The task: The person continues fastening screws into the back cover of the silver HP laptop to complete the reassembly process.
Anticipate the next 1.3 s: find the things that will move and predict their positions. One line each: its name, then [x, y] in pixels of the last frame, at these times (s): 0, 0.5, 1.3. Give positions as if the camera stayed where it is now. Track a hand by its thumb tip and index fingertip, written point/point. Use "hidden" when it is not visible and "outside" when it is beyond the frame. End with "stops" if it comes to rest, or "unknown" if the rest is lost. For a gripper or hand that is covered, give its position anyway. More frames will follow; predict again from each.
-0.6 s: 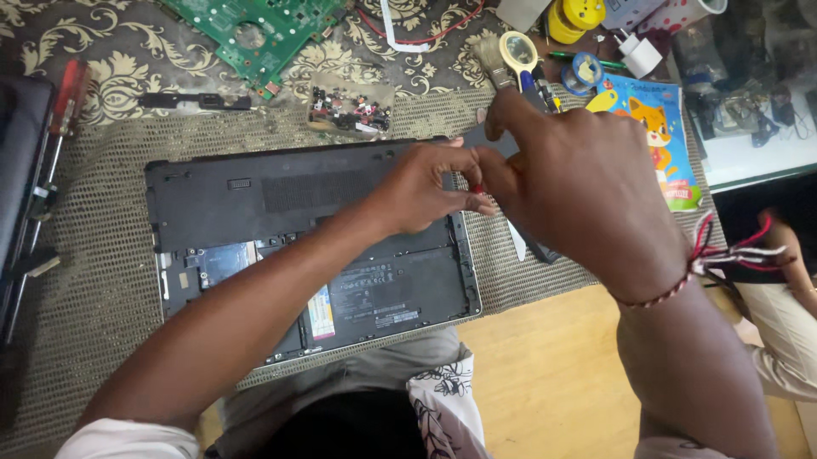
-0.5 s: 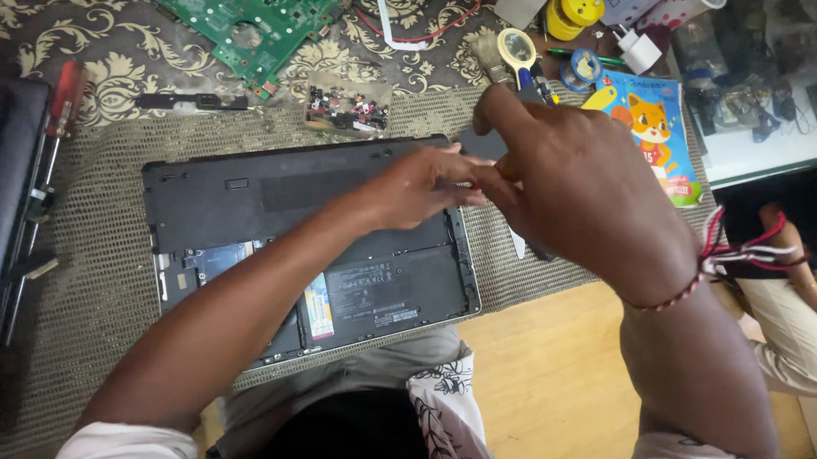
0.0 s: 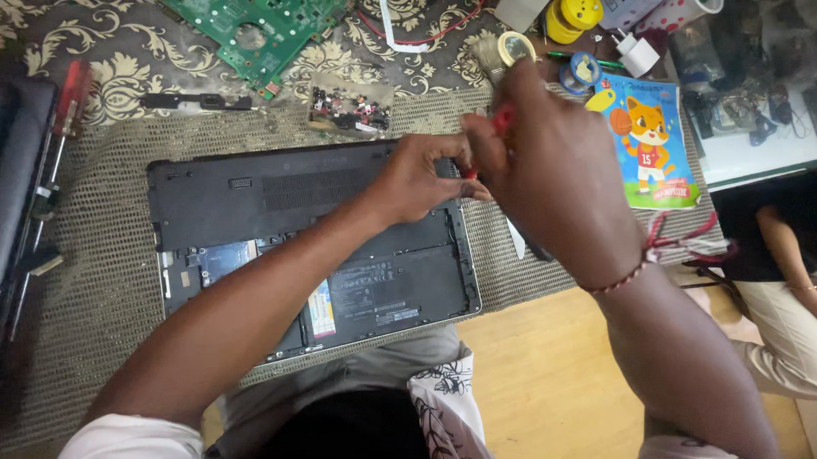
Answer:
red screwdriver: [485, 150] [470, 182] [474, 180]
left hand: [491, 197]/[466, 183] [432, 192]/[464, 195] [456, 194]/[449, 206]
right hand: [471, 122]/[510, 111] [472, 143]/[518, 131] [497, 155]/[479, 117]

